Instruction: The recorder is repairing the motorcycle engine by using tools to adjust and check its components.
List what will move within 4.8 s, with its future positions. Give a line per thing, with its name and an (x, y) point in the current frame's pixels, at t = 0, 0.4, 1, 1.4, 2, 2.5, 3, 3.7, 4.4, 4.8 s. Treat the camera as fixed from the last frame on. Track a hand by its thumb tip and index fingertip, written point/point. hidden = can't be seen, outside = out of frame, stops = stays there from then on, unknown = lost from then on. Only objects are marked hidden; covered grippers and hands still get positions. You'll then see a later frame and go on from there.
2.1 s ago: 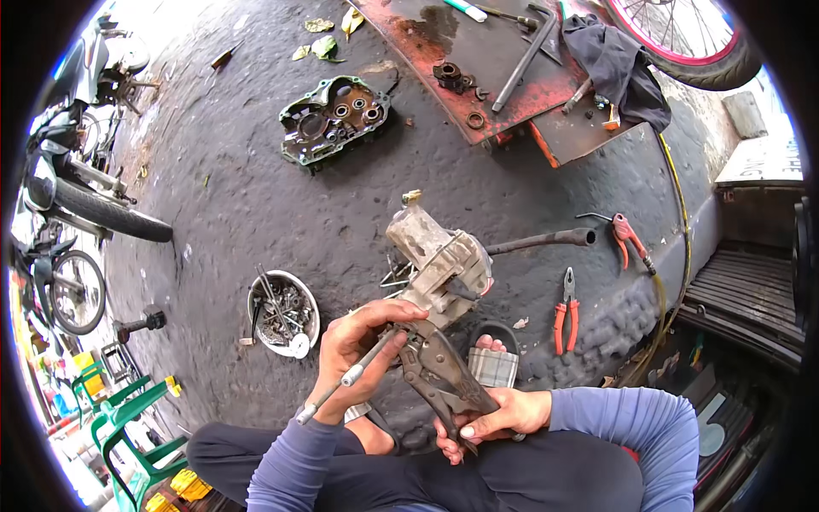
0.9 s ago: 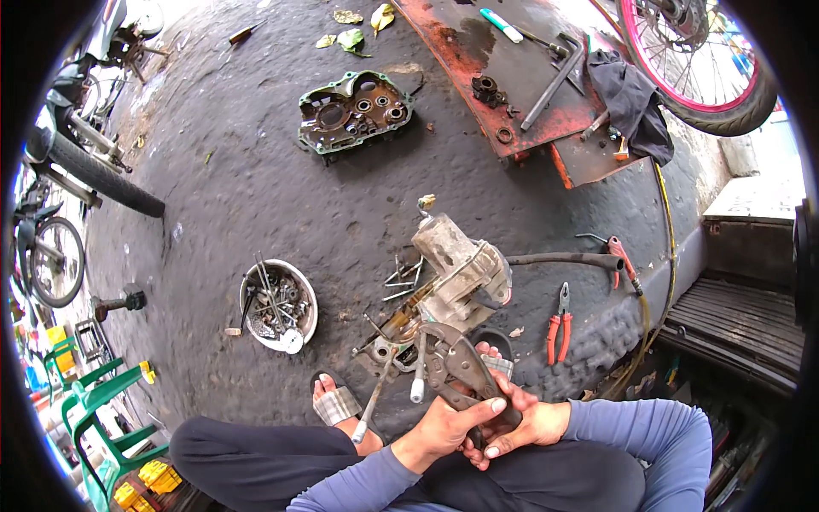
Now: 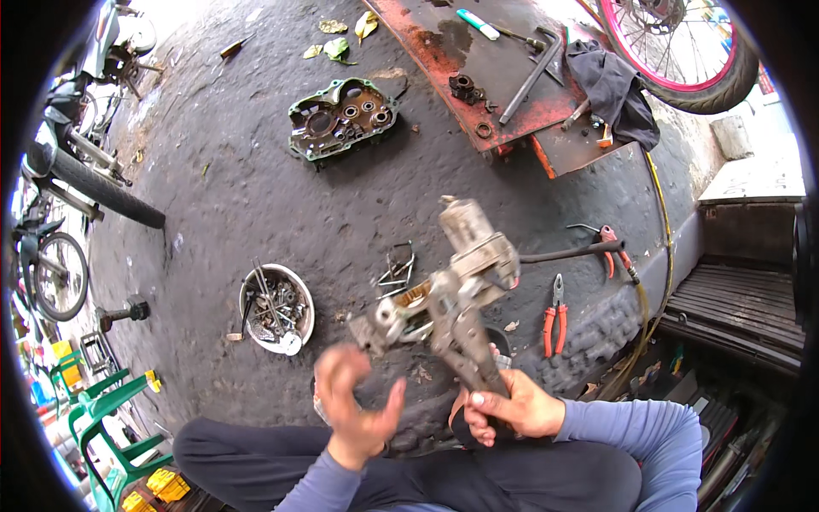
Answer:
silver engine crankcase half with long studs and hose: (433, 288) (461, 263) (463, 266) (468, 266) (427, 269) (413, 277) (395, 288) (423, 265) (381, 288) (399, 264)
metal locking pliers: (468, 348) (504, 322) (495, 321) (494, 319) (479, 319) (458, 327) (445, 338) (465, 316) (354, 212) (454, 182)
left hand: (401, 386)/(366, 359) (453, 261)/(433, 240) (432, 265)/(421, 249) (432, 269)/(420, 249) (549, 267)/(543, 234) (527, 281)/(521, 276) (513, 286)/(509, 278) (543, 320)/(541, 304) (441, 367)/(468, 355) (293, 267)/(286, 242)
right hand: (473, 397)/(470, 406) (499, 356)/(494, 375) (491, 374)/(491, 390) (485, 371)/(488, 385) (463, 350)/(458, 375) (439, 380)/(442, 390) (431, 395)/(439, 408) (449, 340)/(435, 368) (344, 225)/(362, 200) (398, 111)/(426, 146)

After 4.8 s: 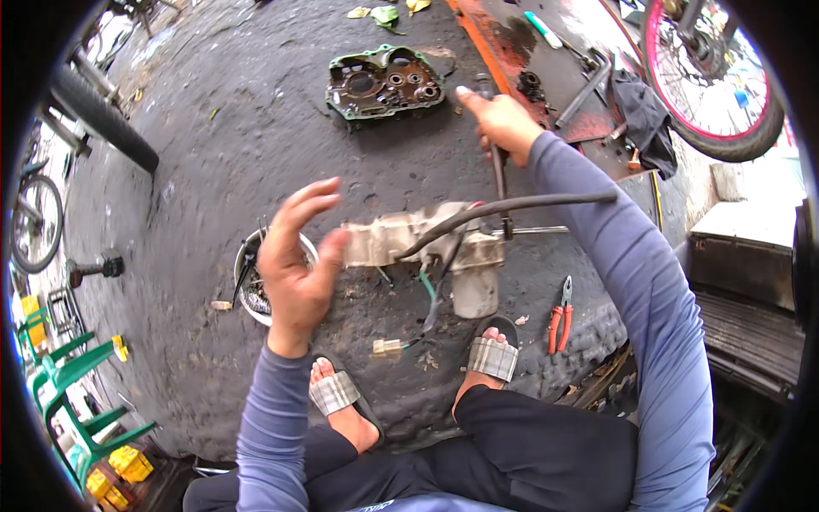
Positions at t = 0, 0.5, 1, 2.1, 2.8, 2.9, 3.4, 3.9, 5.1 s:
silver engine crankcase half with long studs and hose: (429, 243) (450, 218) (483, 233) (499, 245) (443, 296) (450, 299) (431, 287) (414, 291) (417, 284)
metal locking pliers: (499, 169) (550, 175) (593, 240) (575, 241) (504, 262) (508, 268) (496, 257) (497, 263) (495, 271)
bunch of loose bolts: hidden (417, 248) (399, 222) (325, 202) stops
left hand: (338, 229)/(335, 197) (404, 274)/(391, 255) (396, 250)/(400, 233) (494, 265)/(533, 227) (419, 323)/(459, 279) (413, 329)/(454, 287) (391, 327)/(429, 275) (388, 319)/(428, 272) (390, 337)/(402, 334)
right hand: (459, 88)/(474, 129) (538, 99)/(549, 129) (616, 164)/(614, 186) (596, 179)/(595, 200) (511, 202)/(512, 217) (515, 203)/(518, 221) (498, 188)/(494, 211) (503, 189)/(502, 205) (506, 194)/(498, 218)

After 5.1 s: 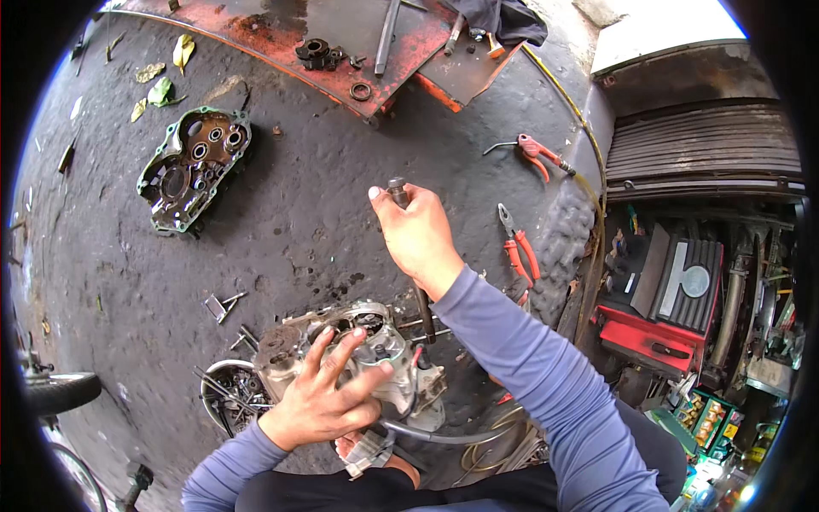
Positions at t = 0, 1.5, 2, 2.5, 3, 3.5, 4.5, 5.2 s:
silver engine crankcase half with long studs and hose: (348, 352) (346, 347) (349, 348) (358, 350) (360, 349) (358, 343) (358, 336) (316, 365)
metal locking pliers: (416, 275) (440, 355) (435, 319) (415, 278) (404, 279) (406, 312) (406, 313) (383, 325)
left hand: (366, 405)/(372, 402) (357, 403)/(372, 346) (355, 399)/(370, 338) (355, 397)/(370, 336) (360, 394)/(365, 332) (356, 377)/(357, 310) (365, 379)/(360, 316) (419, 322)/(391, 323)
right hand: (372, 188)/(383, 216) (399, 354)/(404, 328) (396, 307)/(406, 301) (375, 219)/(386, 235) (360, 202)/(374, 219) (373, 306)/(381, 298) (368, 343)/(390, 310) (369, 318)/(347, 322)

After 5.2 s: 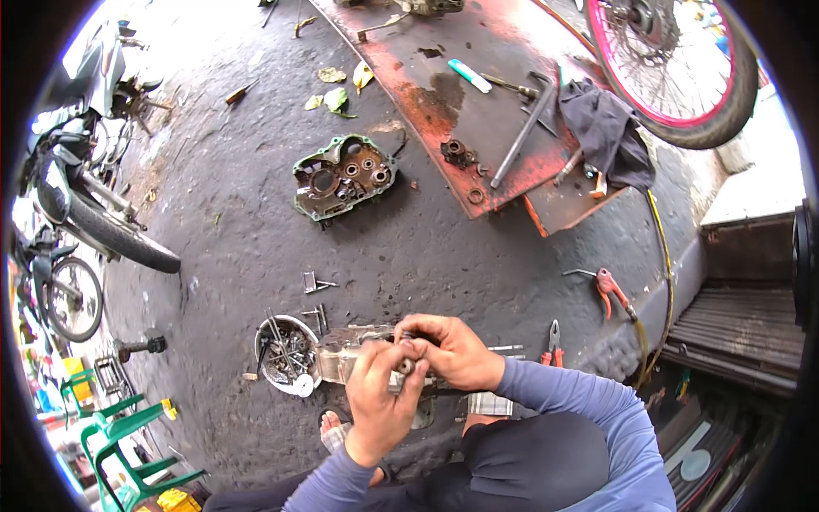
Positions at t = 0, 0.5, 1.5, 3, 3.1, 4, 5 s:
silver engine crankcase half with long studs and hose: (358, 355) (388, 319) (409, 287) (378, 315) (378, 315) (392, 328) (384, 322)
metal locking pliers: (409, 352) (457, 371) (452, 384) (429, 387) (431, 387) (414, 331) (490, 294)
left hand: (428, 362)/(413, 352) (475, 394)/(463, 372) (470, 422)/(470, 405) (410, 453)/(413, 451) (409, 449)/(415, 452) (329, 328)/(354, 360) (494, 308)/(479, 259)
right hand: (405, 344)/(392, 339) (473, 344)/(470, 365) (480, 427)/(490, 399) (432, 404)/(477, 372) (432, 401)/(478, 370) (507, 384)/(506, 388) (491, 250)/(487, 271)

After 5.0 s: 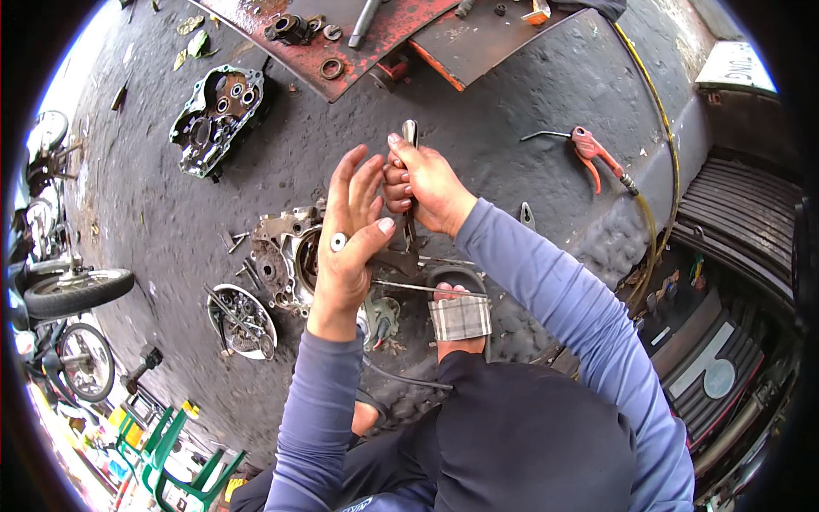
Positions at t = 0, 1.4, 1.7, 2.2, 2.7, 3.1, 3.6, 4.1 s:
metal locking pliers: (409, 192) (419, 201) (439, 177) (421, 183) (423, 182) (419, 175) (424, 176) (428, 173)
left hand: (388, 222)/(364, 154) (410, 91)/(438, 128) (418, 204)/(434, 166) (438, 245)/(435, 228) (431, 259)/(427, 232) (436, 252)/(430, 224) stops
right hand: (394, 135)/(397, 164) (396, 283)/(418, 126) (405, 197)/(457, 107) (385, 193)/(429, 121) (395, 183)/(417, 146) (391, 167)/(412, 147) (400, 162)/(417, 153) (401, 162)/(419, 151)

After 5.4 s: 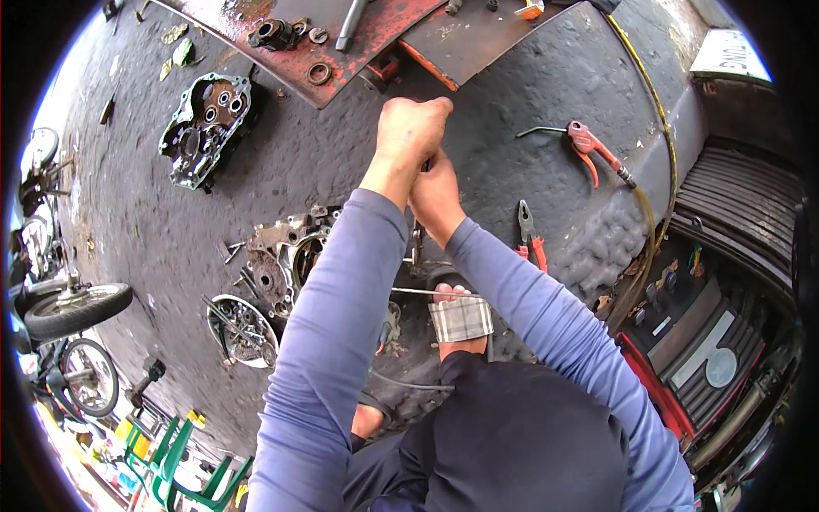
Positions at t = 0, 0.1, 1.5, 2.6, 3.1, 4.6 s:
metal locking pliers: (420, 192) (421, 180) (398, 189) (398, 189) (400, 188) (391, 173)
left hand: (447, 106)/(435, 118) (440, 112)/(434, 121) (403, 130)/(384, 129) (393, 123)/(384, 119) (396, 124)/(400, 120) (402, 111)/(404, 123)
right hand: (392, 159)/(409, 153) (392, 167)/(405, 163) (370, 169)/(383, 161) (369, 165)/(380, 158) (377, 164)/(381, 157) (368, 173)/(385, 162)

